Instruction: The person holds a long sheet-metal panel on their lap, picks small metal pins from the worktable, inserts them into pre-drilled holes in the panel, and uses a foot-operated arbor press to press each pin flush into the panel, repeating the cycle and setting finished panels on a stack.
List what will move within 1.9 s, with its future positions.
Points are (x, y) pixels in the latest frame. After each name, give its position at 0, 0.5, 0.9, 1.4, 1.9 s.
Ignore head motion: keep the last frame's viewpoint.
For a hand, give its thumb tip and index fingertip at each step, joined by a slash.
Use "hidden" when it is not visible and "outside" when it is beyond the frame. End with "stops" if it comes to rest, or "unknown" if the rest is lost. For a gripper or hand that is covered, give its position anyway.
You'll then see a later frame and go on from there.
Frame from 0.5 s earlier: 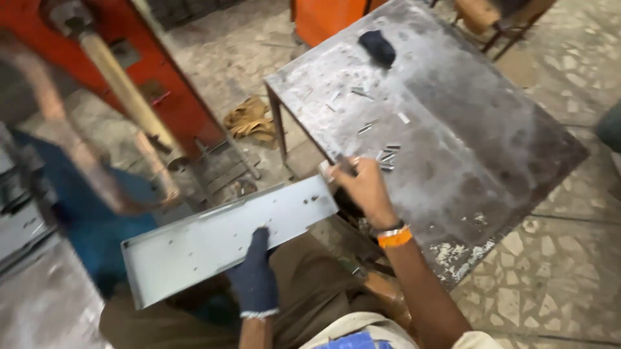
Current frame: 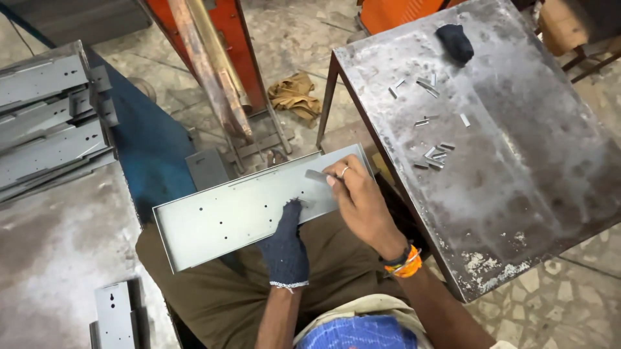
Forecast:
long gray sheet-metal panel: (262, 209) (268, 209) (249, 218) (214, 225) (161, 231)
small flat metal strip: (317, 177) (309, 200) (359, 171) (341, 174) (292, 168)
left hand: (290, 223)/(294, 203) (297, 221)/(295, 203) (288, 243)/(292, 209) (255, 253)/(251, 219) (243, 228)/(237, 208)
right hand: (323, 183)/(323, 179) (318, 206)/(311, 193) (353, 175)/(357, 168) (334, 172)/(337, 156) (283, 164)/(284, 149)

